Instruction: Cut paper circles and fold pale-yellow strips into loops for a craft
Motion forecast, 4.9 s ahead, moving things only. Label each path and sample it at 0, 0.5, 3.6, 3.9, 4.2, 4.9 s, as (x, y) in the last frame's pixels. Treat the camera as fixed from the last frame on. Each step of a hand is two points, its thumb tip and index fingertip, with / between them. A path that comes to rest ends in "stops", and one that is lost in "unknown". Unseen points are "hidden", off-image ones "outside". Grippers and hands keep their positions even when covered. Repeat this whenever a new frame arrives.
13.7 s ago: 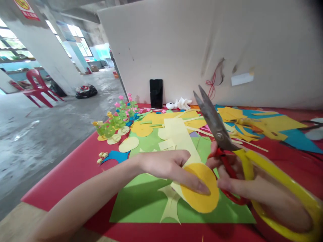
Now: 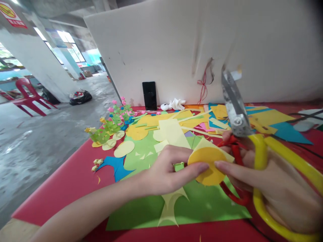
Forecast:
scissors with red and yellow handles: (245, 137) (240, 140) hidden (216, 184) (216, 182) hidden
yellow paper circle with pale-yellow paper backing: (207, 165) (203, 166) (182, 150) stops
left hand: (210, 168)/(199, 182) (214, 168)/(204, 187) (188, 149)/(185, 176) (188, 148)/(183, 175) (190, 152)/(186, 177) (191, 151)/(188, 176)
right hand: (213, 162)/(220, 152) (210, 162)/(214, 149) unknown

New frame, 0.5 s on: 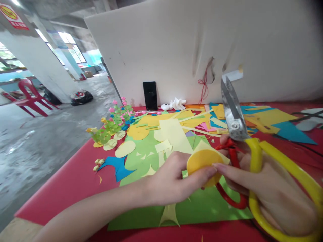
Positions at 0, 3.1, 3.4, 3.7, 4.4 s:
scissors with red and yellow handles: (242, 140) hidden (217, 184) (218, 182) hidden
yellow paper circle with pale-yellow paper backing: (205, 166) (184, 150) stops
left hand: (216, 169)/(206, 187) (189, 149)/(186, 176) (189, 148)/(184, 176) (192, 153)/(188, 178) (192, 151)/(189, 176)

